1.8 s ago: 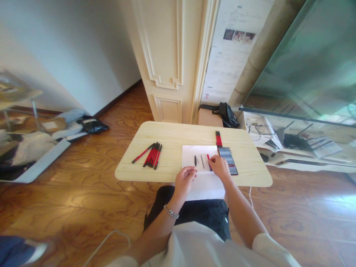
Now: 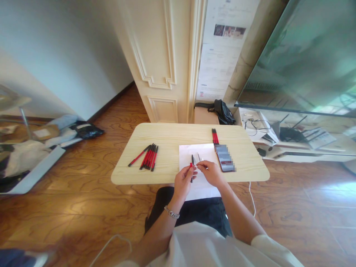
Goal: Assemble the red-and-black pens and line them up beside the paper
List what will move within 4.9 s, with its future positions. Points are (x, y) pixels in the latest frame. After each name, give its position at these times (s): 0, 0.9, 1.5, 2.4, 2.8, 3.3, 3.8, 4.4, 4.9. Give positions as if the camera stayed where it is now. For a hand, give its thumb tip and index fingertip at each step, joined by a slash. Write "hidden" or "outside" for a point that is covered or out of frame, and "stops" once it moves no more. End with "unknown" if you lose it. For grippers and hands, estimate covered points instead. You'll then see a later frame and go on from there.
thin ink refill: (199, 158) (199, 158) (199, 158) (198, 156) (202, 154) (198, 160) (199, 164) (193, 164) (191, 165)
left hand: (193, 169)/(195, 166) (196, 172)/(197, 168) (197, 174)/(198, 170) (195, 173)/(196, 168) (195, 173)/(196, 169) (196, 173)/(197, 168) (198, 175)/(199, 170) (192, 174)/(192, 171) (192, 173)/(192, 170)
right hand: (200, 166)/(197, 166) (202, 161)/(198, 159) (198, 167)/(196, 165) (201, 157)/(202, 158) (203, 153)/(201, 150) (199, 160)/(198, 159) (199, 166)/(199, 168) (198, 160)/(198, 160) (200, 159)/(198, 159)

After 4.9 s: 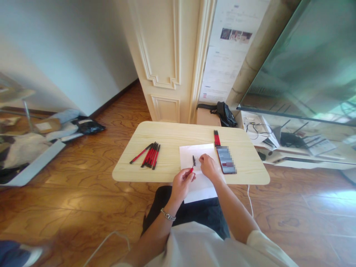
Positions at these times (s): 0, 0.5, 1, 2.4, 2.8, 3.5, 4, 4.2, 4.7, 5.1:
red pen barrel: (190, 171) (194, 172) (194, 173) (193, 173) (193, 173) (193, 173) (194, 172) (196, 173) (195, 183) (195, 182)
black pen grip tip: (194, 159) (194, 159) (194, 159) (207, 149) (204, 150) (205, 151) (198, 161) (199, 162) (201, 164) (201, 164)
left hand: (194, 173)/(194, 170) (197, 175)/(197, 171) (198, 175)/(198, 171) (197, 175)/(196, 171) (197, 175)/(197, 172) (197, 176)/(197, 172) (197, 175)/(198, 172) (197, 175)/(200, 174) (197, 176)/(201, 179) (198, 176)/(202, 179)
right hand: (202, 159)/(200, 160) (204, 155)/(202, 154) (204, 157)/(202, 156) (208, 152)/(207, 149) (205, 153)/(205, 151) (205, 154)/(205, 151) (199, 164)/(198, 161) (201, 165)/(199, 163) stops

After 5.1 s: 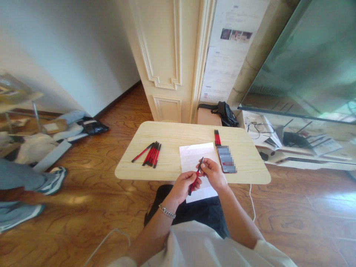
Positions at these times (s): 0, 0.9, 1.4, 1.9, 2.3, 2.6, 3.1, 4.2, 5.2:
red pen barrel: (195, 180) (194, 175) (195, 178) (195, 182) (195, 175) (194, 175) (195, 176) (212, 162) (212, 162)
black pen grip tip: (201, 162) (200, 164) (200, 164) (199, 165) (199, 164) (199, 165) (199, 164) (206, 173) (206, 172)
left hand: (197, 174)/(201, 178) (198, 175)/(195, 175) (200, 175)/(199, 176) (199, 175)/(200, 177) (199, 175)/(199, 177) (199, 175)/(198, 177) (200, 176)/(199, 177) (185, 165)/(185, 163) (186, 167)/(187, 164)
right hand: (202, 165)/(201, 163) (196, 167)/(200, 171) (197, 167)/(200, 167) (199, 167)/(198, 165) (196, 167)/(197, 168) (195, 167)/(198, 169) (198, 167)/(198, 168) (221, 150)/(216, 154) (218, 149)/(216, 151)

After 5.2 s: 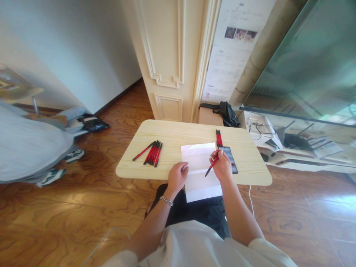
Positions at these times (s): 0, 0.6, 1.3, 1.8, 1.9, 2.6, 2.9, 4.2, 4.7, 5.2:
red pen barrel: (214, 162) (213, 158) (205, 146) (204, 145) (203, 145) (202, 146) (207, 141) (209, 151) (202, 166) (229, 140)
black pen grip tip: (208, 172) (204, 162) (195, 146) (192, 144) (193, 145) (191, 147) (198, 148) (197, 155) (193, 155) (228, 129)
left hand: (187, 167)/(188, 164) (188, 168)/(189, 165) (188, 156)/(190, 151) (189, 156)/(190, 148) (189, 156)/(190, 148) (188, 156)/(189, 148) (188, 156)/(189, 149) (202, 167)/(203, 163) (199, 160)/(198, 164) (195, 157)/(193, 154)
right hand: (220, 150)/(218, 151) (223, 150)/(221, 152) (217, 138)/(206, 142) (196, 142)/(195, 144) (193, 144)/(195, 145) (192, 146)/(193, 147) (201, 139)/(198, 144) (216, 148)/(217, 148) (205, 169)/(204, 167) (228, 141)/(227, 140)

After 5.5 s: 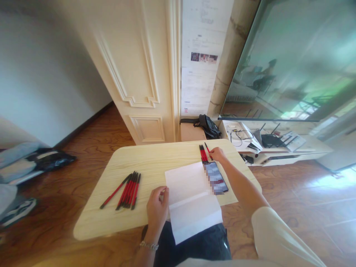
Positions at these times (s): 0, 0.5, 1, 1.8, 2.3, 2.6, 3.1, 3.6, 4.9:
red-and-black pen: (136, 191) (136, 191) (136, 191) (136, 191) (134, 194) (133, 195) (179, 185) (186, 192) (185, 191)
left hand: (167, 191)/(166, 188) (168, 191)/(168, 189) (169, 192)/(168, 189) (131, 204)/(133, 202) (132, 207)/(131, 210) (134, 206)/(132, 209) (180, 197)/(177, 201) (188, 200)/(184, 207) (171, 198)/(173, 196)
right hand: (210, 154)/(210, 155) (208, 155)/(209, 156) (208, 155)/(208, 155) (194, 175)/(195, 173) (192, 200)/(193, 195) (191, 202)/(192, 195) (198, 193)/(196, 192) (194, 191)/(192, 190) (184, 180)/(187, 182)

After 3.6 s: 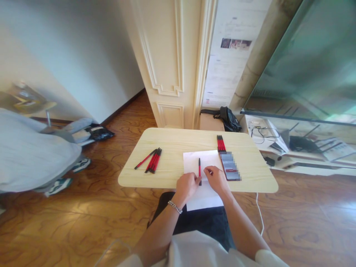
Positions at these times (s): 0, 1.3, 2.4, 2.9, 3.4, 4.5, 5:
red-and-black pen: (200, 171) (198, 171) (198, 174) (198, 177) stops
left hand: (200, 177)/(196, 182) (187, 171)/(188, 171) (201, 172)/(201, 175) (200, 174)/(201, 179) (201, 175)/(204, 175) stops
right hand: (207, 170)/(205, 170) (199, 161)/(201, 164) (200, 163)/(197, 162) (203, 161)/(197, 163) (202, 162)/(200, 164) (202, 161)/(197, 163) (201, 161)/(198, 163)

